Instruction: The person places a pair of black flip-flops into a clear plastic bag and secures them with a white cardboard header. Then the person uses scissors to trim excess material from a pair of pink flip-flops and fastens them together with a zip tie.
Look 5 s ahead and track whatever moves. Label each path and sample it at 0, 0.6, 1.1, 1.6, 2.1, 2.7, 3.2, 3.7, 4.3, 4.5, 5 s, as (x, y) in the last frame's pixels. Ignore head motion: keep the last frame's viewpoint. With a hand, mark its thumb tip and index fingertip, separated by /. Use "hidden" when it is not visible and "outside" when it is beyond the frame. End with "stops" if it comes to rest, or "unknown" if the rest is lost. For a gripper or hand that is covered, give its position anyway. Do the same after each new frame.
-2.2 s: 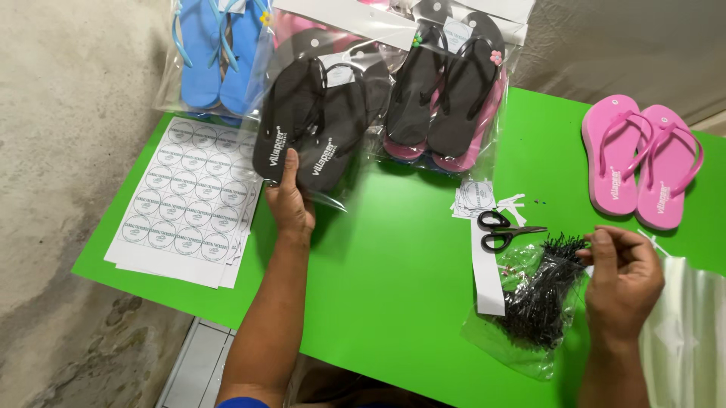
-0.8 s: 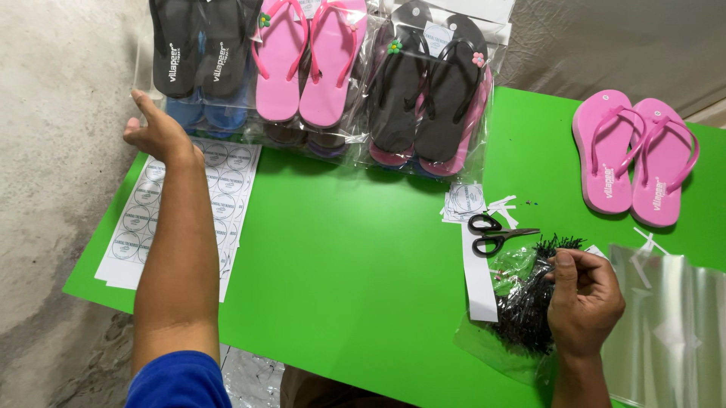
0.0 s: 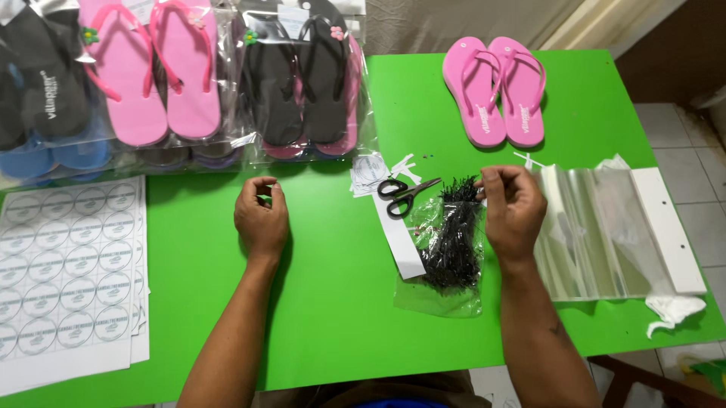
pink flip-flop: (474, 92) (472, 87) (472, 72) (309, 288) (327, 285) stops
pink flip-flop: (520, 92) (523, 72) (535, 44) (287, 226) (268, 242) stops
black-handled scissors: (405, 195) (405, 195) (405, 195) (405, 195) (403, 195) (397, 194) (399, 188) (393, 173) (364, 224) (364, 218) (356, 210)
left hand: (276, 185)/(271, 181) (281, 187)/(278, 184) (277, 184)/(275, 181) (156, 186)/(176, 180) (162, 185)/(181, 180) (207, 184)/(213, 177) (215, 185)/(220, 177) (281, 213)/(310, 216) (318, 226)/(325, 223) (318, 229)/(322, 223) (339, 243)/(334, 235)
right hand: (490, 171)/(488, 174) (491, 85)/(514, 81) (511, 61)/(519, 65) (317, 250)/(320, 238) (390, 204)/(393, 179) (393, 203)/(386, 177) (388, 196)/(393, 179) (391, 202)/(390, 202) (360, 247)/(380, 238) (374, 237)/(400, 228) (344, 251)/(362, 220)

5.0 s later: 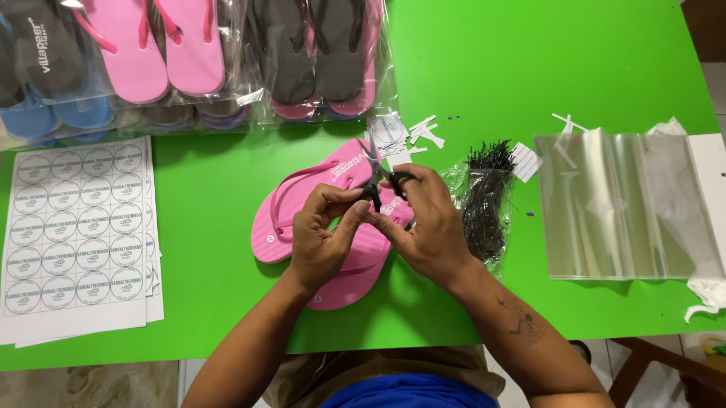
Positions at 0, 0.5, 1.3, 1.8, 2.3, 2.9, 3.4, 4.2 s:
pink flip-flop: (361, 258) (365, 248) (391, 167) (441, 145) (429, 118) (434, 108) (444, 110) (430, 106)
black-handled scissors: (380, 175) (456, 162) (544, 153) (535, 150) (569, 156) (412, 212) (416, 208) (402, 210)
left hand: (364, 208)/(359, 199) (350, 239)/(323, 226) (351, 184)/(343, 195) (381, 178)/(355, 149) (378, 175)/(385, 174) (367, 170)/(379, 165) (370, 173)/(380, 157) (363, 170)/(375, 159)
right hand: (369, 216)/(389, 184) (425, 183)/(446, 164) (512, 170)/(496, 156) (493, 144)/(517, 141) (565, 154)/(514, 144) (443, 200)/(410, 266) (446, 191)/(423, 262) (426, 199)/(412, 256)

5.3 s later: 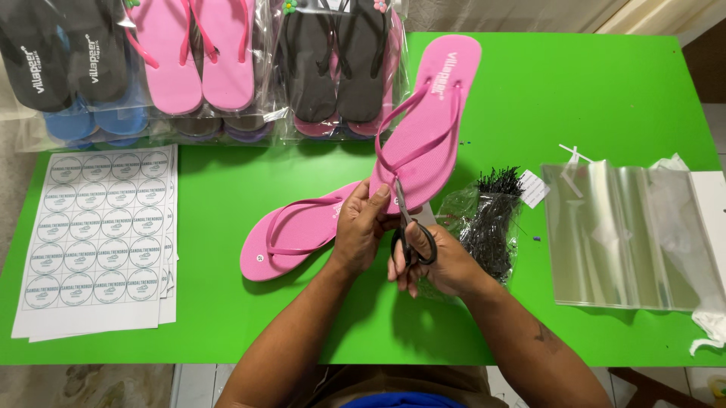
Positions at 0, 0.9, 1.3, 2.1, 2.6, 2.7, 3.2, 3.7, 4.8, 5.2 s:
pink flip-flop: (425, 127) (419, 119) (411, 135) (452, 140) (463, 140) (459, 146) (447, 185) (476, 138) (403, 120) (406, 121)
black-handled scissors: (407, 222) (410, 223) (466, 225) (493, 206) (487, 218) (475, 227) (452, 246) (506, 200) (405, 221) (404, 220)
left hand: (382, 191)/(391, 183) (380, 189)/(396, 183) (376, 186)/(387, 180) (405, 198)/(405, 183) (405, 197)/(396, 191) (395, 195)/(392, 190) (389, 191)/(389, 183) (391, 190)/(394, 212) (370, 180)/(368, 164) (375, 182)/(372, 165)
right hand: (417, 223)/(403, 267) (433, 229)/(405, 272) (448, 233)/(426, 242) (443, 190)/(476, 188) (438, 197)/(474, 194) (433, 204)/(466, 197) (453, 218)/(485, 201) (458, 183)/(492, 180) (418, 226)/(399, 271) (418, 220)/(399, 270)

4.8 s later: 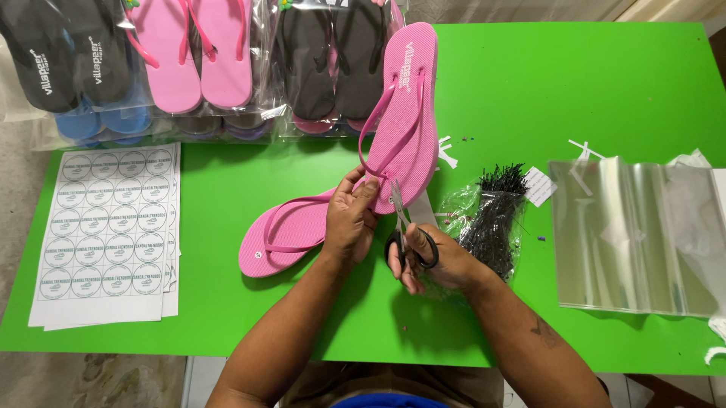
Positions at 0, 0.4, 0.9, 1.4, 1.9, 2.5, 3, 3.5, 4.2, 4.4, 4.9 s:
pink flip-flop: (404, 120) (407, 122) (409, 121) (408, 115) (407, 112) (408, 114) (409, 112) (414, 115) (428, 119) stops
right hand: (417, 229)/(400, 274) (418, 223)/(401, 273) (415, 224)/(399, 268) (409, 225)/(403, 267) (407, 231)/(401, 271) (408, 229)/(408, 270) (415, 229)/(399, 272) (410, 227)/(414, 268) (430, 223)/(427, 268) (418, 227)/(420, 268) (433, 226)/(424, 276)

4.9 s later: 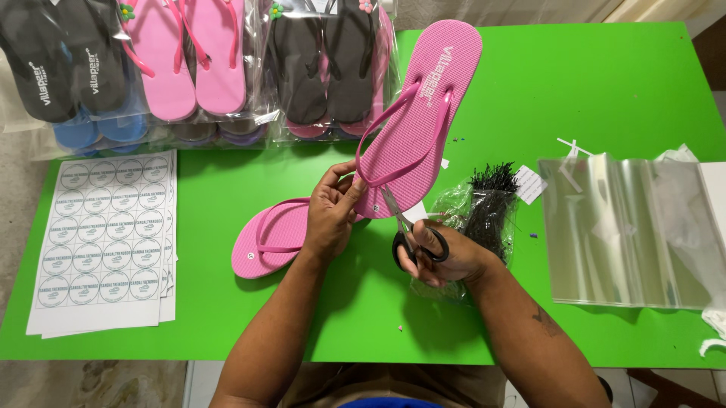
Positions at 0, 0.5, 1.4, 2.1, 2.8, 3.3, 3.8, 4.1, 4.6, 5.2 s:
pink flip-flop: (417, 121) (409, 129) (453, 192) (416, 259) (384, 239) (387, 245) (386, 246) (386, 245) (381, 248) (407, 257)
black-handled scissors: (407, 227) (489, 190) (566, 183) (500, 192) (465, 215) (454, 218) (454, 221) (455, 222) (504, 193) (498, 207)
left hand: (361, 181)/(361, 164) (342, 176)/(350, 162) (376, 185)/(386, 175) (420, 236)/(432, 224) (386, 212)/(392, 202) (392, 220)/(397, 210) (395, 223)/(400, 211) (393, 219)/(400, 211) (385, 216)/(395, 198) (409, 230)/(414, 193)
right hand: (424, 225)/(417, 275) (492, 200)/(454, 219) (531, 175)/(526, 157) (463, 208)/(464, 207) (467, 227)/(485, 211) (469, 230)/(479, 213) (469, 239)/(479, 221) (468, 239)/(478, 222) (472, 203)/(474, 200) (447, 220)/(448, 191)

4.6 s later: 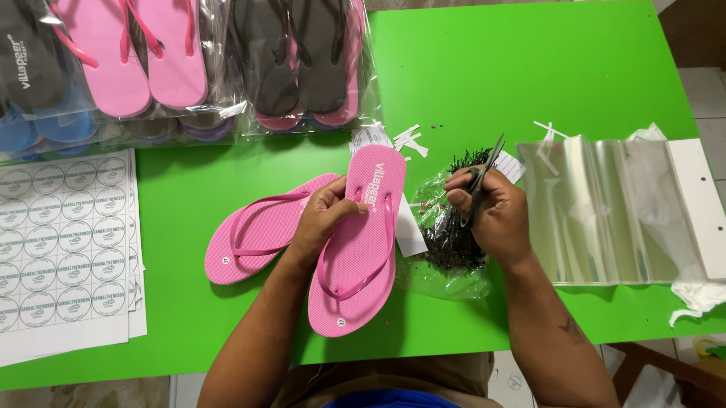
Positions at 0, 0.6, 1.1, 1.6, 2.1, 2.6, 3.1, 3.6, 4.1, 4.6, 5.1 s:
pink flip-flop: (360, 240) (386, 248) (377, 250) (367, 234) (370, 236) (356, 220) (357, 219) (358, 221) (364, 224) (367, 226) (359, 223)
black-handled scissors: (481, 178) (476, 193) (452, 190) (433, 207) (427, 207) (409, 236) (404, 238) (401, 241) (405, 250) (404, 249) (422, 246)
left hand: (362, 206)/(372, 187) (387, 220)/(391, 181) (399, 237)/(381, 184) (376, 210)/(354, 167) (379, 213)/(362, 183) (369, 210)/(336, 183) (375, 220)/(333, 193) (377, 224)/(337, 199) (382, 227)/(337, 200) (382, 228)/(339, 201) (374, 221)/(332, 195)
right hand: (450, 190)/(451, 186) (425, 209)/(425, 178) (433, 209)/(430, 218) (452, 220)/(465, 197) (443, 220)/(460, 205) (403, 258)/(437, 256) (392, 258)/(429, 262) (397, 261)/(431, 264) (395, 275)/(434, 280) (403, 271)/(434, 275) (403, 261)/(437, 270)

